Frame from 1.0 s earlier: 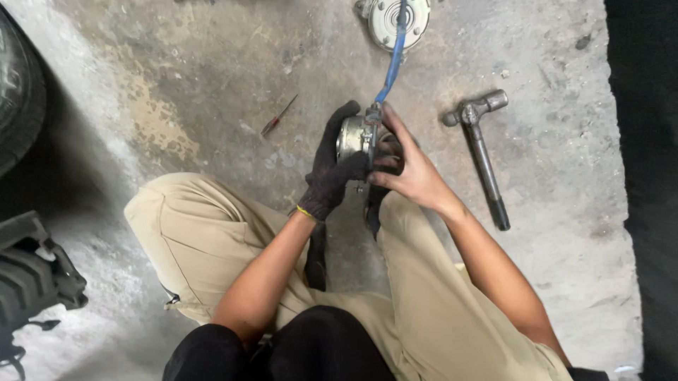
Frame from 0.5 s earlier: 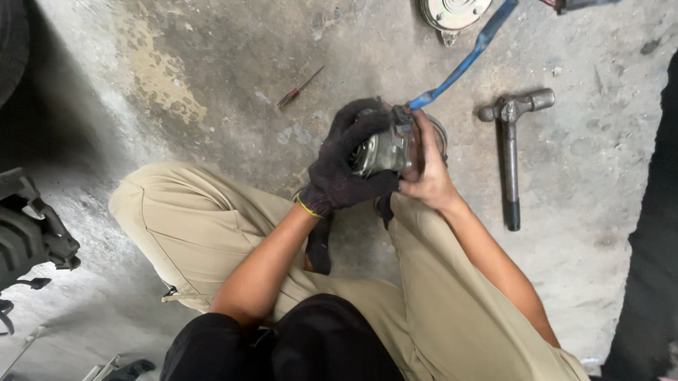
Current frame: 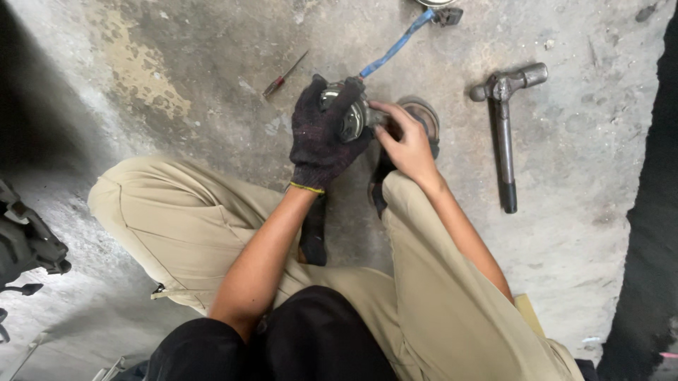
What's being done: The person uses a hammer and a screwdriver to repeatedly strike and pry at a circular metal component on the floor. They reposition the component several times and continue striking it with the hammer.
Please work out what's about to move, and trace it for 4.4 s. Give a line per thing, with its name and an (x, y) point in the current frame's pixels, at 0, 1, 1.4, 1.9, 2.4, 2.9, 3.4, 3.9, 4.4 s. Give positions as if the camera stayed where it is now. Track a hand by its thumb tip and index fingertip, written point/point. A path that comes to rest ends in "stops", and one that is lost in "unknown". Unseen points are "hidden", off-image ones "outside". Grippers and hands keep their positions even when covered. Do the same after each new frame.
small round metal motor with blue cable: (347, 110) (350, 105) (349, 106) (349, 106) (349, 106) (349, 107) (342, 110) (355, 103) (361, 103)
left hand: (368, 136)/(353, 84) (335, 80)/(334, 61) (327, 37)/(319, 26) (341, 65)/(340, 63) (320, 120)/(309, 112) (320, 125)/(309, 116) (272, 105)/(242, 99) (367, 122)/(336, 81) (370, 126)/(355, 77)
right hand: (376, 134)/(373, 105) (412, 115)/(408, 108) (409, 118)/(404, 107) (387, 124)/(390, 103) (377, 119)/(379, 82) (364, 120)/(371, 85) (456, 132)/(460, 107) (519, 157)/(533, 157) (512, 156)/(525, 159)

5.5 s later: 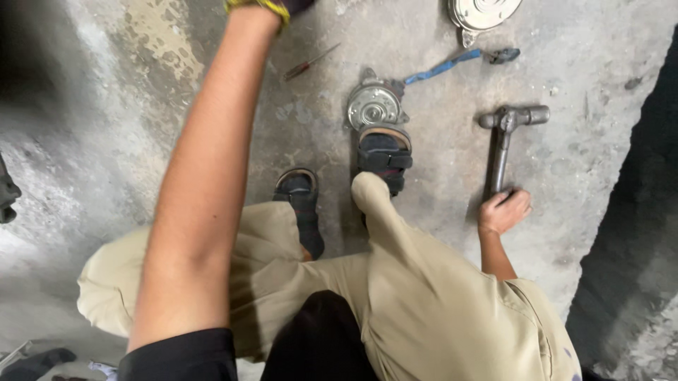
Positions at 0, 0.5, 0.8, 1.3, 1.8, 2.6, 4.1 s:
large screwdriver with red and black handle: hidden hidden hidden outside (385, 9) (398, 18) (370, 31)

